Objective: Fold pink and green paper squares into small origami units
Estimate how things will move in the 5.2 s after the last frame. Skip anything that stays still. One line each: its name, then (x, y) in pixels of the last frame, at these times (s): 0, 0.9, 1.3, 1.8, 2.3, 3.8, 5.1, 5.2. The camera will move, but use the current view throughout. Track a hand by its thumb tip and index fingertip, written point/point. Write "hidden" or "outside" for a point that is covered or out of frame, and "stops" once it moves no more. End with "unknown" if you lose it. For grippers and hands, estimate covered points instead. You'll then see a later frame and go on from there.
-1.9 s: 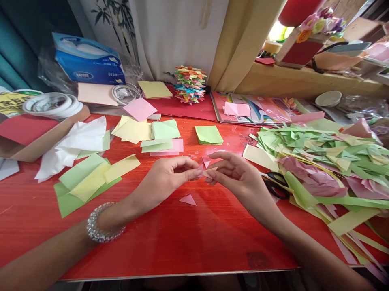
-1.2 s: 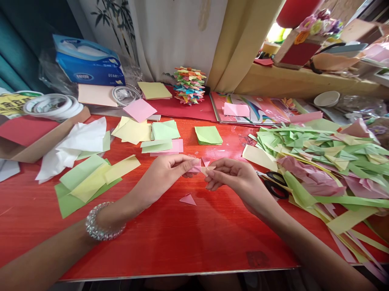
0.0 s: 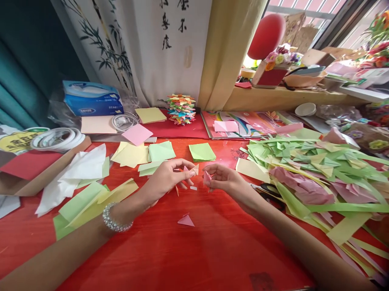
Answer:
pink and peach origami chain: (194, 171) (194, 179) (196, 181) (197, 184) (200, 184) (205, 191) (195, 192) (195, 192)
pink origami triangle unit: (207, 179) (217, 175) (215, 175) (211, 178) (215, 173) (218, 189) (206, 186) (206, 186)
left hand: (199, 172)/(198, 172) (199, 177)/(197, 174) (201, 180)/(202, 181) (201, 180)/(200, 181) (204, 187)/(206, 186) (200, 192)/(209, 188) (203, 188)/(204, 196) (203, 188)/(203, 197)
right hand: (204, 181)/(204, 175) (220, 166)/(213, 171) (216, 172)/(216, 172) (216, 174)/(213, 174) (216, 177)/(212, 174) (221, 188)/(211, 184) (204, 185)/(203, 197) (204, 185)/(202, 197)

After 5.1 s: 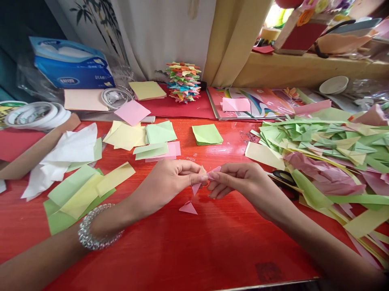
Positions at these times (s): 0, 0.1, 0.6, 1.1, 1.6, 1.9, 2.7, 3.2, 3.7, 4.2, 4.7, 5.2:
pink and peach origami chain: (199, 179) (198, 180) (192, 166) (179, 151) (184, 154) (190, 166) (205, 184) (204, 183) (204, 182) (207, 181) (206, 177) (206, 177)
pink origami triangle unit: (213, 172) (213, 172) (202, 158) (190, 131) (189, 136) (198, 150) (205, 173) stops
peach origami triangle unit: hidden hidden hidden (179, 176) (189, 169) (209, 160) (222, 169) (217, 168) (225, 167) (228, 173) (227, 183) (227, 184)
left hand: (210, 175)/(209, 184) (209, 175)/(208, 185) (202, 165)/(199, 166) (187, 137)/(186, 142) (191, 145)/(189, 141) (200, 159)/(198, 153) (215, 179)/(214, 187) (212, 177)/(212, 182) (214, 178)/(213, 184) (211, 180)/(216, 185) (212, 178)/(215, 184) (210, 179)/(216, 182)
right hand: (211, 172)/(209, 185) (210, 171)/(208, 185) (216, 160)/(211, 159) (184, 180)/(185, 164) (192, 170)/(184, 164) (212, 160)/(204, 154) (223, 169)/(222, 162) (220, 173)/(218, 164) (231, 161)/(223, 165) (226, 177)/(221, 175) (229, 186)/(214, 181) (231, 183)/(221, 182)

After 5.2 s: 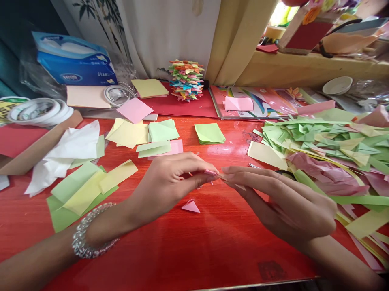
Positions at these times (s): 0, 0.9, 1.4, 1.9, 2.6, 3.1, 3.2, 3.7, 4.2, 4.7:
pink and peach origami chain: (211, 175) (204, 180) (200, 181) (182, 151) (188, 170) (195, 183) (194, 183) (195, 184) (194, 183) (197, 183)
pink origami triangle unit: (211, 172) (209, 169) (205, 168) (185, 140) hidden hidden hidden hidden hidden hidden
pink origami triangle unit: (191, 207) (191, 207) (191, 207) (191, 207) (213, 162) (217, 162) (215, 160) (214, 161) (213, 163) (211, 175)
peach origami triangle unit: (232, 182) (226, 167) (217, 167) (196, 140) (198, 153) (205, 167) stops
left hand: (214, 177)/(221, 180) (212, 171)/(208, 190) (211, 171)/(201, 187) (195, 146)/(194, 148) (200, 156)/(198, 152) (206, 169)/(206, 167) stops
right hand: (236, 181)/(227, 180) (221, 172)/(220, 168) (217, 172)/(215, 181) (197, 203)/(193, 181) (218, 162)/(209, 155) (218, 164)/(212, 155) (221, 160)/(214, 156) (227, 151)/(215, 155) (217, 165)/(211, 154) (210, 177)/(209, 174)

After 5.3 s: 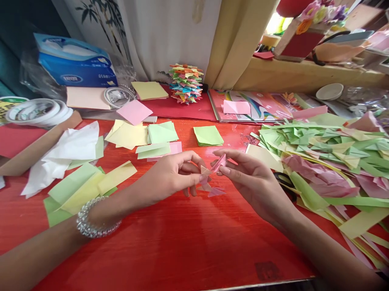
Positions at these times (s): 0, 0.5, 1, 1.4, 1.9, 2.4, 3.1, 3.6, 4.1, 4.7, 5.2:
pink and peach origami chain: (206, 183) (211, 179) (216, 182) (216, 182) (214, 182) (214, 183) (203, 190) (201, 190) (190, 175) (183, 175) (198, 180)
pink origami triangle unit: (219, 162) (230, 163) (232, 179) (230, 176) (228, 177) (227, 177) (217, 173) (211, 174) (201, 158) (193, 158) (203, 162)
left hand: (209, 176)/(206, 175) (213, 177)/(209, 172) (214, 181)/(215, 180) (214, 181)/(215, 181) (212, 178)/(215, 180) (212, 181)/(213, 182) (205, 178)/(207, 188) (206, 176)/(208, 176) (198, 163)/(194, 167) (195, 163)/(189, 167) (205, 169)/(203, 166)
right hand: (221, 167)/(218, 153) (227, 169)/(226, 163) (230, 185)/(229, 173) (226, 182)/(222, 175) (227, 180)/(217, 175) (227, 177)/(221, 177) (211, 178)/(213, 184) (210, 176)/(206, 183) (213, 168)/(208, 165) (191, 180)/(188, 181) (210, 168)/(214, 163)

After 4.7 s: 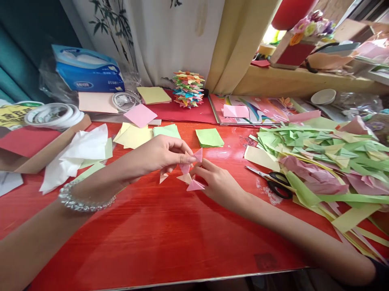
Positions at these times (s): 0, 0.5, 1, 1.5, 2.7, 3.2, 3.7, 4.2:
pink and peach origami chain: (189, 172) (202, 177) (206, 182) (213, 175) (213, 171) (213, 169) (212, 170) (209, 181)
pink origami triangle unit: (198, 156) (206, 161) (207, 167) (208, 166) (213, 168) (212, 171) (212, 170) (209, 166)
peach origami triangle unit: hidden (218, 163) (215, 167) (230, 160) (227, 170) (229, 168) (224, 171) (221, 164)
left hand: (200, 161)/(194, 165) (208, 167)/(207, 165) (212, 170)/(209, 174) (215, 169)/(212, 170) (213, 172)/(217, 172) (210, 171)/(219, 170) (211, 171)/(217, 169) (212, 171)/(214, 175)
right hand: (194, 178)/(192, 179) (213, 166)/(216, 162) (217, 162)/(213, 166) (226, 163)/(224, 157) (229, 176)/(225, 172) (228, 173)/(223, 168) (228, 178)/(220, 172) (223, 170)/(217, 166)

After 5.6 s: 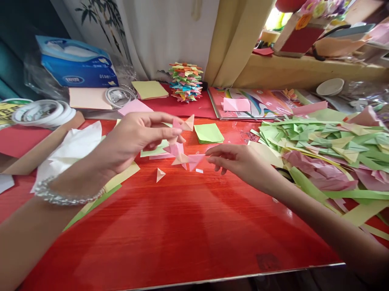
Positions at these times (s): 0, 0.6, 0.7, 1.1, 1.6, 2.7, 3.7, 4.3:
pink and peach origami chain: (181, 148) (193, 166) (197, 170) (208, 174) (215, 171) (209, 165) stops
peach origami triangle unit: (189, 123) (194, 143) (198, 149) (207, 158) (208, 163) hidden hidden hidden
pink origami triangle unit: hidden (214, 149) (222, 146) (222, 154) (227, 159) (228, 170) (226, 170) (228, 175)
left hand: (185, 131)/(187, 133) (195, 150)/(194, 148) (201, 154)/(199, 155) (210, 163)/(211, 161) (212, 166)/(215, 165) (206, 166)/(212, 165) stops
right hand: (207, 158)/(204, 160) (214, 151)/(211, 148) (222, 148)/(219, 142) (221, 159)/(218, 155) (223, 165)/(222, 160) (227, 173)/(215, 170) (231, 172)/(216, 168) (233, 177)/(217, 170)

